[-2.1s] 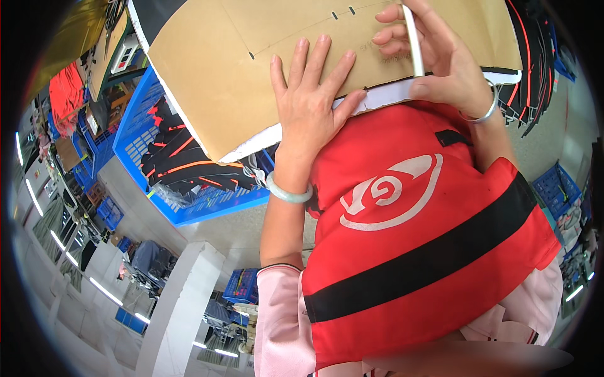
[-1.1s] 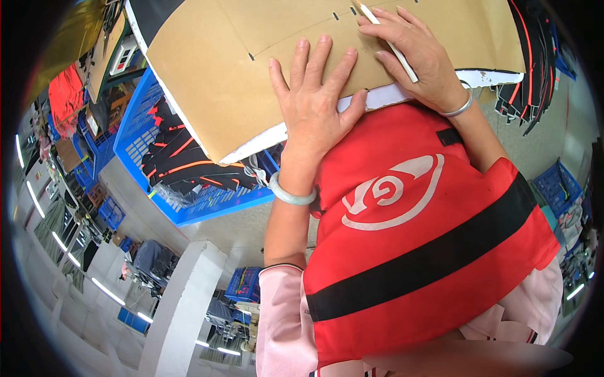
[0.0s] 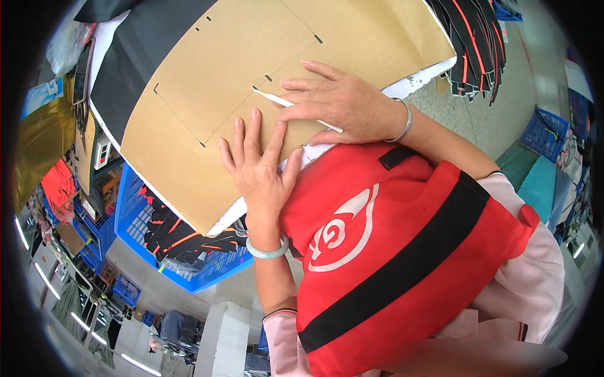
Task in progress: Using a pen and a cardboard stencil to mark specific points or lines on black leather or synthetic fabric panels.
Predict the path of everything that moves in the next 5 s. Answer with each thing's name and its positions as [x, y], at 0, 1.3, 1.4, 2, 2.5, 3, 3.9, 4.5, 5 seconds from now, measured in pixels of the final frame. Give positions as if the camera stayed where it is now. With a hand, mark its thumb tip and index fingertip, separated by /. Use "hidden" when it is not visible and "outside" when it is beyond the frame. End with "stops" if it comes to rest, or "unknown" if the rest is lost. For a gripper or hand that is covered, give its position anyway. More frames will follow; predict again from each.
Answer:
white marking pencil: [297, 109] [314, 98] [316, 95] [314, 92] [313, 90] [327, 53] [302, 68] [374, 19] [366, 10]
left hand: [298, 149]/[283, 121] [311, 139]/[297, 111] [313, 136]/[296, 110] [316, 136]/[300, 111] [312, 140]/[297, 113] [311, 143]/[299, 111] [314, 146]/[298, 116] [308, 152]/[296, 121] [309, 151]/[296, 118]
right hand: [313, 139]/[284, 116] [326, 124]/[294, 101] [328, 124]/[293, 102] unknown

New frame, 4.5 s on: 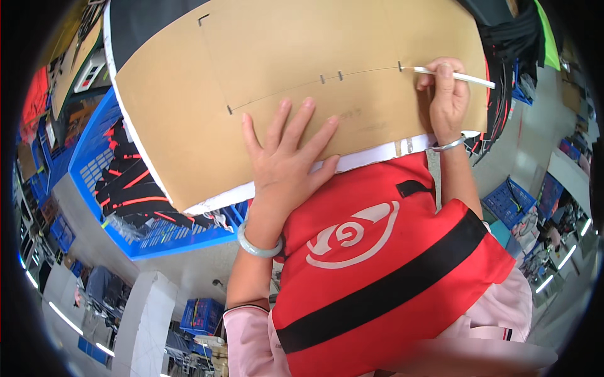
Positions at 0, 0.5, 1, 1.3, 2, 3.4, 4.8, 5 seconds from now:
white marking pencil: [451, 75] [449, 64] outside outside outside outside [235, 16] outside
right hand: [441, 66]/[428, 67] [433, 55]/[421, 62] outside outside outside outside [216, 21]/[219, 21] outside/[242, 4]

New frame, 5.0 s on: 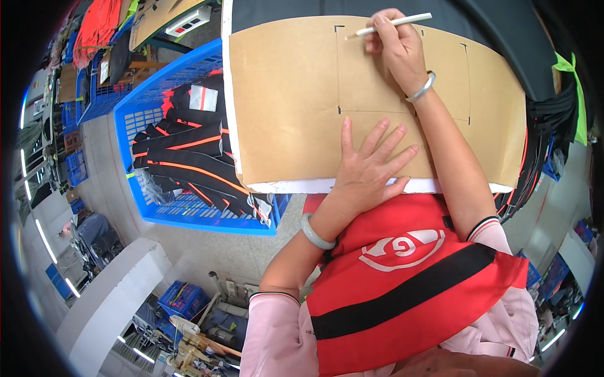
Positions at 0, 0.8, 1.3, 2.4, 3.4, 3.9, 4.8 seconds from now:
white marking pencil: [390, 25] [372, 88] [371, 86] [485, 174] [403, 170] [405, 169] [412, 128]
brown cardboard stencil: [404, 102] [404, 102] [404, 102] [412, 95] [409, 72] [398, 66] [338, 24]
black leather panel: [311, 7] [311, 7] [311, 7] [311, 7] [435, 128] [423, 122] [388, 140]
left hand: [402, 179]/[415, 151] [406, 176]/[411, 150] [406, 175]/[409, 150] [402, 170]/[410, 148] [401, 113]/[405, 101] [387, 109]/[389, 95] [349, 121]/[364, 87]
right hand: [371, 21]/[364, 29] [354, 94]/[357, 97] [352, 92]/[355, 95] [469, 174]/[454, 169] [410, 169]/[410, 164] [412, 167]/[417, 161] [413, 134]/[422, 127]

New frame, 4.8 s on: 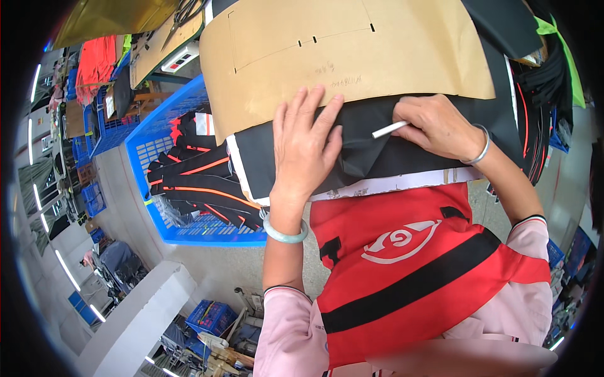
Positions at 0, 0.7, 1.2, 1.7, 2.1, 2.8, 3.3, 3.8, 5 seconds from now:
white marking pencil: [396, 126] outside hidden [518, 23] [448, 127] [446, 147] [447, 149] [448, 151] hidden
brown cardboard stencil: [311, 40] outside [336, 73] [370, 89] [374, 90] [384, 107] [388, 108] [389, 109] [390, 96]
black leather panel: [377, 141] hidden outside [461, 1] hidden hidden hidden hidden outside
left hand: [335, 130]/[341, 96] [243, 113]/[240, 91] [339, 166]/[344, 147] [388, 169]/[393, 147] [391, 180]/[394, 129] [386, 171]/[397, 144] [384, 169]/[400, 146] [389, 170]/[401, 149] [374, 169]/[389, 145]
right hand: [398, 132]/[406, 124] [425, 44]/[412, 34] unknown

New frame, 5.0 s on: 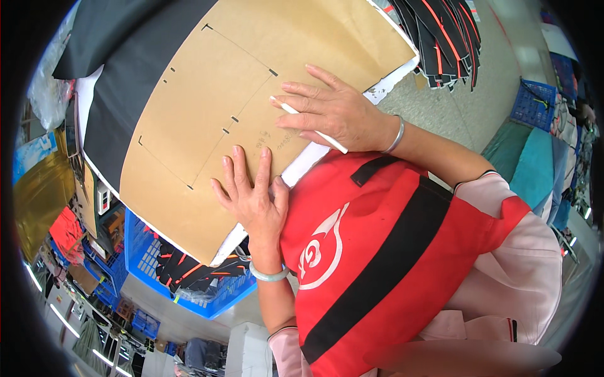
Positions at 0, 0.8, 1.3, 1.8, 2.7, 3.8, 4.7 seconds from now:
white marking pencil: hidden [310, 125] [312, 124] [312, 124] [315, 123] [320, 48] outside

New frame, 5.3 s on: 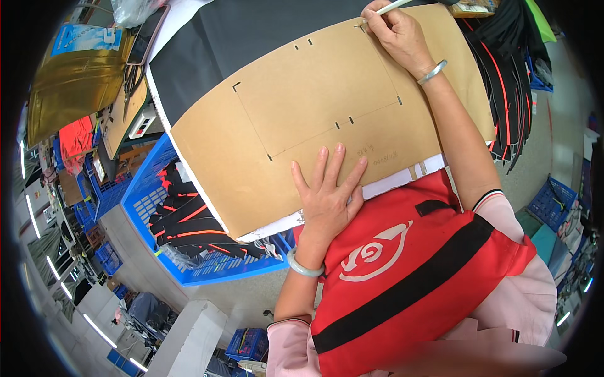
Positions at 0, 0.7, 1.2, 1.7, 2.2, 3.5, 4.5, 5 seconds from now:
white marking pencil: [388, 9] [395, 10] [348, 27] [342, 33] [329, 36] [360, 88] [362, 99] [389, 93]
right hand: [368, 12]/[370, 22] [374, 14]/[372, 19] [328, 32]/[328, 34] [322, 37]/[325, 38] [310, 42]/[310, 43] [337, 100]/[336, 104] [341, 112]/[348, 111] [366, 101]/[369, 103]

